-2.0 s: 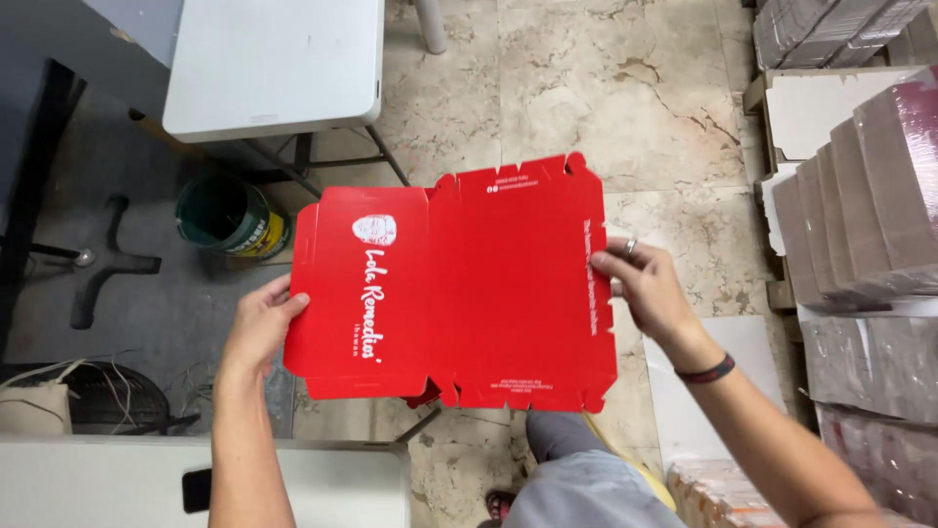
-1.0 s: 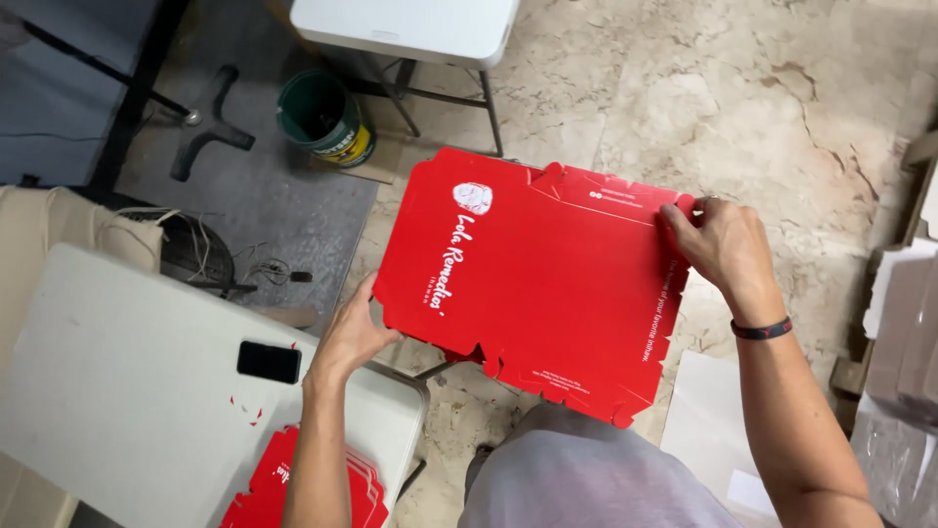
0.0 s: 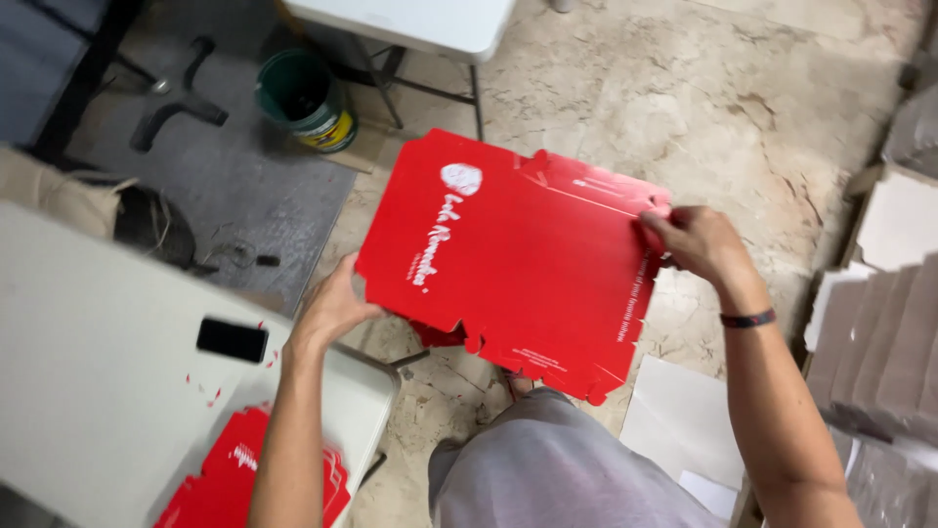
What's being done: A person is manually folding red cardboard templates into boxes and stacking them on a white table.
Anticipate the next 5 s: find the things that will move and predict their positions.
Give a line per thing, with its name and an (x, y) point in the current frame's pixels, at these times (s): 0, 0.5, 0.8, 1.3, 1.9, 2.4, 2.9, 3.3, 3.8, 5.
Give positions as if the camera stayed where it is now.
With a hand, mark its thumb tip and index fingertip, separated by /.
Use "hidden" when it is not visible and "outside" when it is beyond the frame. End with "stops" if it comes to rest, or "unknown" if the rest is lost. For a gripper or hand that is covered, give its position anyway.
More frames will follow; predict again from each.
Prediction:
bundle of red cardboard box templates: (242, 481) (242, 481) (242, 481) (259, 510) (251, 516) (250, 516) outside outside outside outside
left hand: (391, 321)/(359, 250) (306, 504)/(266, 499) outside outside outside outside outside outside outside outside

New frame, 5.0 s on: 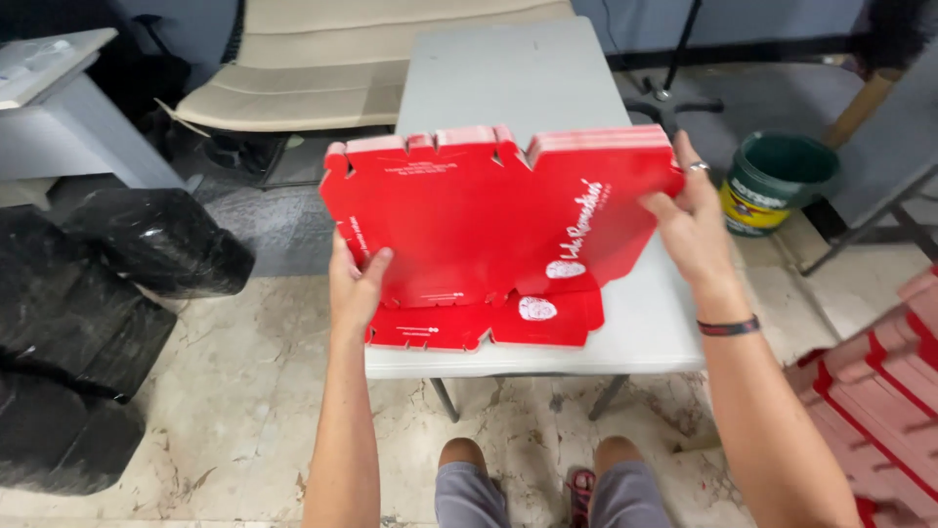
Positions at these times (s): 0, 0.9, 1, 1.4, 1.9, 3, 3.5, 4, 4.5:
bundle of red cardboard box templates: (498, 220) (489, 261) (488, 329) outside outside outside outside outside outside
left hand: (389, 250)/(355, 213) (387, 318)/(362, 309) (384, 376)/(355, 368) outside outside (493, 463)/(503, 493) (452, 481)/(462, 527) (438, 518)/outside (443, 521)/outside
right hand: (650, 192)/(675, 135) (678, 256)/(714, 215) (694, 333)/(750, 305) (609, 479)/(630, 465) (534, 440)/(572, 459) outside/(554, 508) outside outside outside

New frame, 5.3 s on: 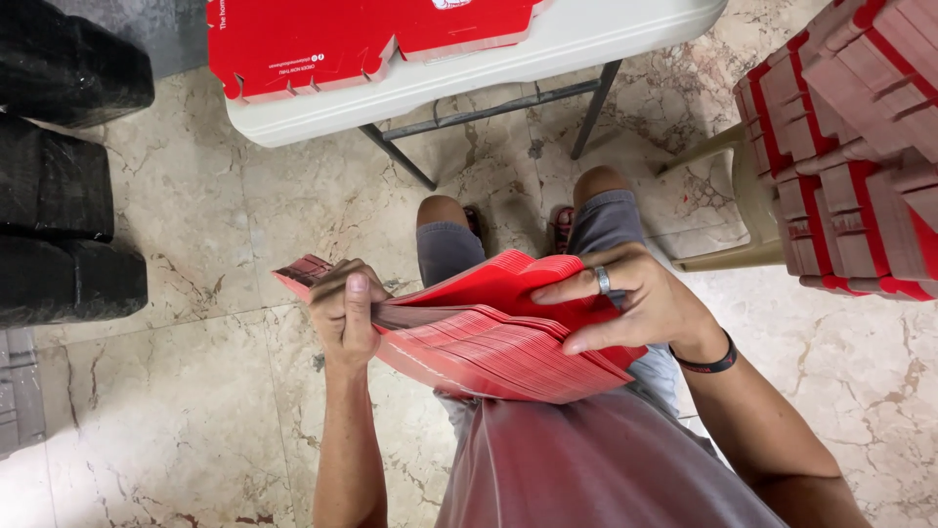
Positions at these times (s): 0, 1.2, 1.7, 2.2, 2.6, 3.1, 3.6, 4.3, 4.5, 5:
bundle of red cardboard box templates: (472, 330) (469, 328) (466, 323) (466, 321) (461, 322) (451, 319) (442, 328) stops
left hand: (355, 275)/(386, 313) (359, 270)/(388, 305) (363, 269)/(390, 303) stops
right hand: (567, 352)/(543, 299) (547, 297)/(529, 274) (545, 346)/(523, 283) (546, 299)/(519, 287) (541, 338)/(522, 283) (546, 278)/(512, 275) (534, 335)/(514, 277) (534, 331)/(512, 288) (527, 346)/(515, 284) (525, 321)/(513, 285)

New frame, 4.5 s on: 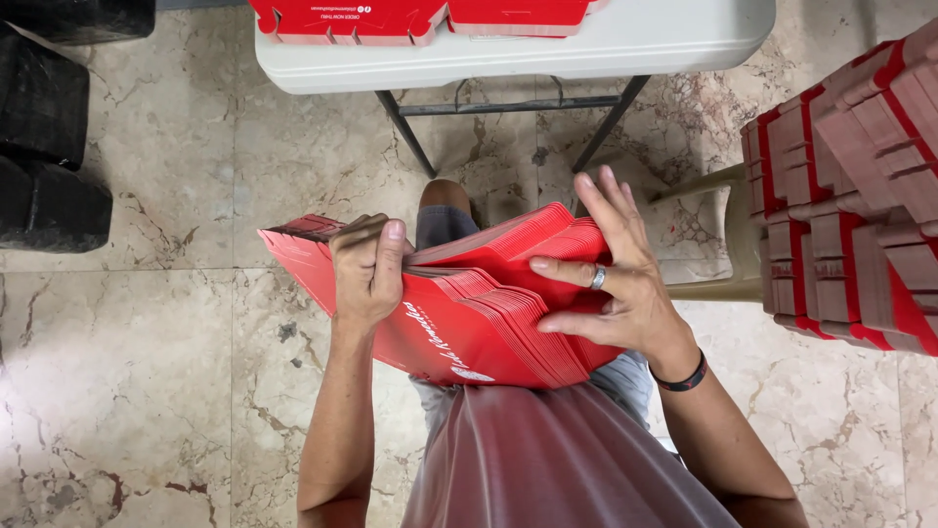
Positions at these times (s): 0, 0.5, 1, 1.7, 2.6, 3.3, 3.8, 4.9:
bundle of red cardboard box templates: (454, 302) (454, 300) (452, 302) (455, 303) (455, 303) (455, 305) (458, 303) (480, 288)
left hand: (395, 221)/(409, 263) (391, 222)/(407, 265) (398, 225)/(409, 266) (400, 225)/(410, 264) (403, 224)/(411, 264) (408, 222)/(413, 263) (409, 223)/(417, 262) (478, 152)/(468, 198)
right hand: (536, 328)/(535, 264) (536, 304)/(532, 265) (534, 324)/(524, 269) (533, 299)/(527, 270) (525, 310)/(518, 274) (521, 326)/(514, 281) (524, 320)/(517, 281) (554, 259)/(601, 178)

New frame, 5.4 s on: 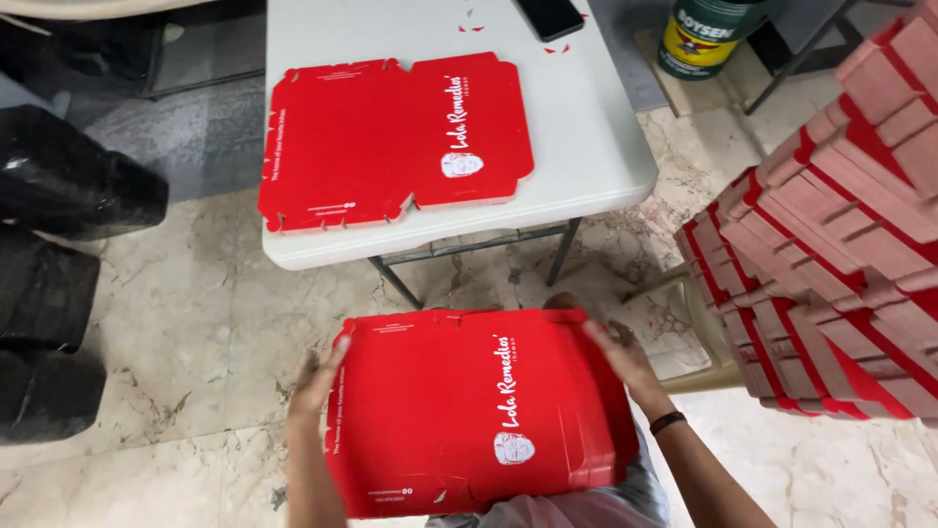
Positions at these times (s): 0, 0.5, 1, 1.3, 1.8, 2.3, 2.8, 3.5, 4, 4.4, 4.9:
bundle of red cardboard box templates: (481, 411) (458, 377) (334, 4) outside (352, 19) outside outside outside outside outside hidden
left hand: (356, 334)/(321, 346) (321, 371)/(323, 363) (186, 83)/(125, 31) (210, 61)/(164, 30) (222, 103)/(217, 105) unknown
right hand: (569, 325)/(590, 322) (595, 313)/(596, 281) outside outside outside outside unknown

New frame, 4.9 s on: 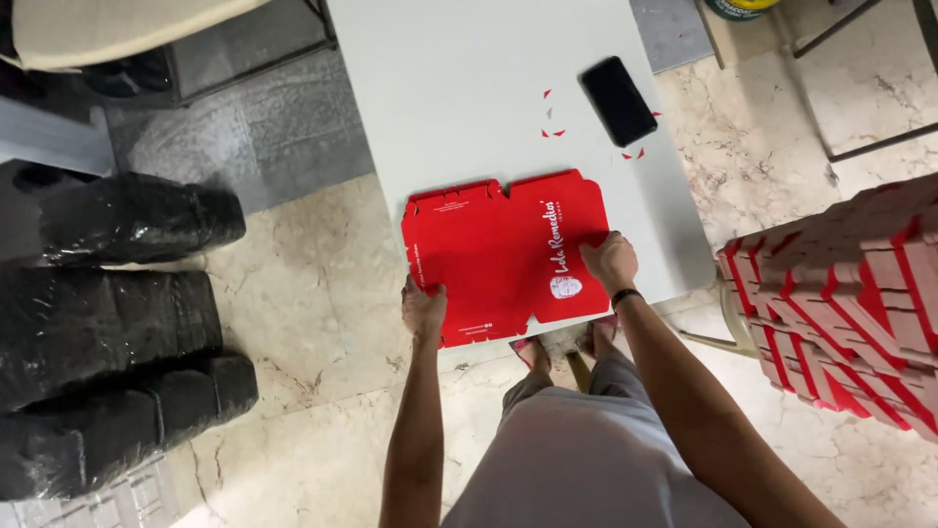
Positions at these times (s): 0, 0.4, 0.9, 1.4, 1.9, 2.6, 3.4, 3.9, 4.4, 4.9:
bundle of red cardboard box templates: (507, 257) (504, 263) (504, 262) (502, 262) (504, 260) (502, 270) (524, 308) (530, 318) (571, 419) (562, 399)
left hand: (441, 289)/(413, 277) (438, 287)/(410, 279) (438, 287)/(411, 280) (439, 288)/(413, 279) (440, 288)/(413, 279) (415, 282)/(393, 258) (455, 347)/(428, 326) (472, 346)/(448, 341) (524, 440)/(506, 449) (501, 412)/(498, 406)
right hand: (581, 246)/(607, 245) (579, 243)/(606, 241) (579, 244)/(607, 241) (579, 248)/(607, 244) (577, 247)/(610, 246) (585, 263)/(591, 260) (656, 286)/(684, 249) (648, 303)/(657, 280) (639, 411)/(655, 403) (574, 360)/(583, 331)

